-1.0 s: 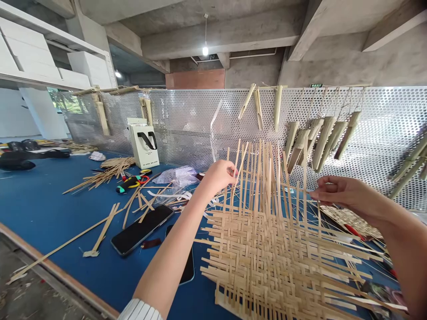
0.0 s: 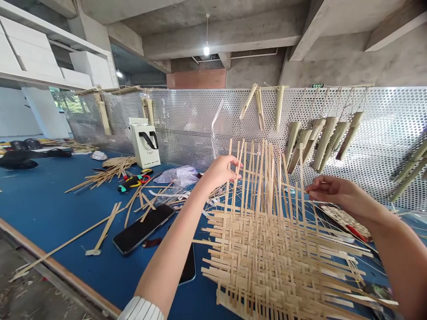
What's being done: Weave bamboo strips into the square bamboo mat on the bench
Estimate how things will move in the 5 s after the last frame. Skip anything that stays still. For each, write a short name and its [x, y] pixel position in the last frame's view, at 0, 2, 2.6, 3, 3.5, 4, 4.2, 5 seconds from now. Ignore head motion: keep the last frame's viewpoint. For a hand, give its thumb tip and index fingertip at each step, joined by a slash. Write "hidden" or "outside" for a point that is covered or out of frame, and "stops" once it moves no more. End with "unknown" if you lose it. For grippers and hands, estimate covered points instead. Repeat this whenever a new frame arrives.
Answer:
square woven bamboo mat: [269, 252] [259, 258] [260, 265] stops
thin bamboo weaving strip: [274, 183] [255, 217] [256, 229] [256, 230] [257, 230] [255, 228] stops
left hand: [241, 176]/[242, 167] [239, 204]/[237, 200] [255, 230]/[249, 218] [252, 235]/[250, 222] [251, 235]/[249, 225] [252, 235]/[250, 223] [254, 242]/[248, 225] [255, 241]/[249, 225]
right hand: [311, 195]/[315, 188] [280, 222]/[281, 218] [266, 226]/[262, 220] [267, 230]/[262, 223] [273, 230]/[263, 222] [264, 228]/[258, 219] [258, 227]/[254, 221] [258, 227]/[254, 222]

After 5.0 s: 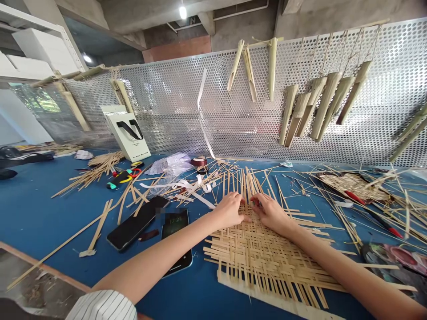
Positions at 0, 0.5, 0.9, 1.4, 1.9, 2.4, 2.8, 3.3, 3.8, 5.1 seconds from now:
left hand: [252, 220]/[245, 206] [253, 222]/[244, 205] [252, 223]/[245, 206] [237, 220]/[232, 204] [233, 221]/[231, 208] [231, 219]/[229, 208] [231, 218]/[228, 209] [233, 220]/[229, 208] [261, 231]/[252, 207] [267, 225]/[255, 207]
right hand: [255, 206]/[250, 202] [258, 204]/[252, 203] [258, 205]/[254, 202] [259, 202]/[255, 197] [235, 209]/[232, 202] [237, 208]/[233, 201] [237, 207]/[233, 201] [248, 190]/[243, 185] [270, 213]/[269, 202] [270, 212]/[260, 203]

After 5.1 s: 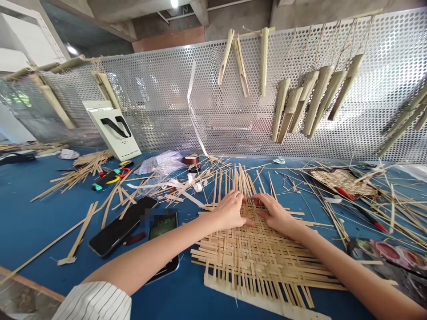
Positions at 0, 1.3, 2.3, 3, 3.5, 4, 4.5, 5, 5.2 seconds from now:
square woven bamboo mat: [249, 244] [249, 244] [250, 233] [252, 235] [254, 232] [252, 232] [252, 231] [251, 243] [251, 243]
left hand: [256, 224]/[245, 206] [272, 225]/[268, 213] [221, 194]/[218, 193] [182, 199]/[198, 197] [193, 228]/[204, 208] [196, 234]/[204, 211] [195, 234]/[204, 209] [195, 212]/[199, 192] [223, 219]/[224, 204]
right hand: [261, 211]/[250, 201] [276, 207]/[277, 204] [287, 203]/[291, 209] [338, 201]/[317, 206] [335, 204]/[321, 206] [324, 198]/[320, 207] [322, 192]/[311, 199] [328, 180]/[329, 178] [308, 187]/[311, 180]

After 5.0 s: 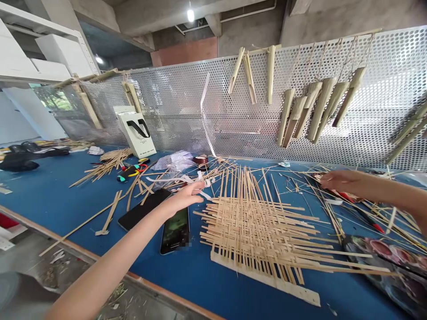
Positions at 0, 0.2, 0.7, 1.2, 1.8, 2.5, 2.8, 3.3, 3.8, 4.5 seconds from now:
left hand: [205, 199]/[208, 185] [229, 207]/[230, 196] [252, 216]/[249, 199] [252, 217]/[249, 203] [251, 217]/[249, 200] [252, 220]/[250, 200] [252, 220]/[250, 201] [243, 213]/[235, 200] [242, 212]/[236, 195] [240, 209]/[236, 193]
right hand: [323, 178]/[326, 178] [304, 183]/[308, 178] [251, 210]/[252, 195] [252, 210]/[248, 198] [252, 210]/[250, 195] [250, 211]/[254, 196] [250, 211]/[255, 196] [251, 211]/[256, 197] [251, 211]/[256, 196] [271, 195]/[272, 192]

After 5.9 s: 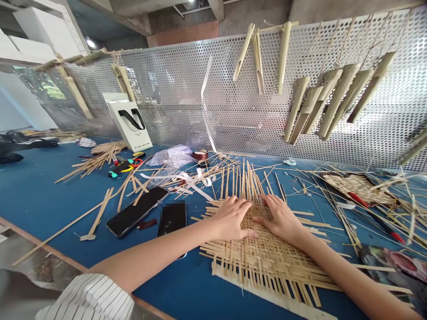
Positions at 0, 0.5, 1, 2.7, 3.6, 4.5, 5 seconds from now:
left hand: [261, 237]/[256, 204] [242, 201]/[238, 194] [227, 193]/[222, 196] [218, 178]/[220, 173] [262, 231]/[256, 206] [286, 233]/[275, 204] [287, 234]/[274, 206]
right hand: [256, 216]/[256, 197] [281, 190]/[283, 186] [281, 187]/[291, 192] unknown

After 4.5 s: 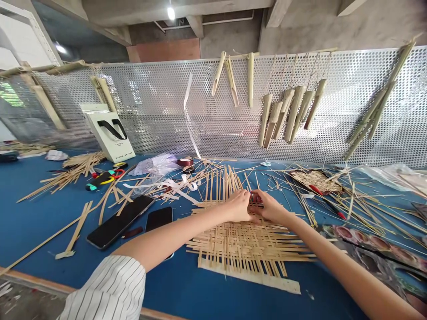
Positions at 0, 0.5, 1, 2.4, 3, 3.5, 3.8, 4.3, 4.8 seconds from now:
left hand: [261, 223]/[253, 200] [262, 224]/[251, 202] [230, 219]/[224, 197] [225, 215]/[223, 199] [238, 219]/[234, 201] [237, 218]/[235, 202] [241, 228]/[234, 201] stops
right hand: [252, 209]/[250, 195] [252, 208]/[248, 199] [247, 206]/[243, 195] [232, 204]/[231, 192] [237, 209]/[235, 195] [237, 208]/[238, 195] [236, 208]/[238, 198] [236, 208]/[240, 201] [236, 206]/[239, 205]

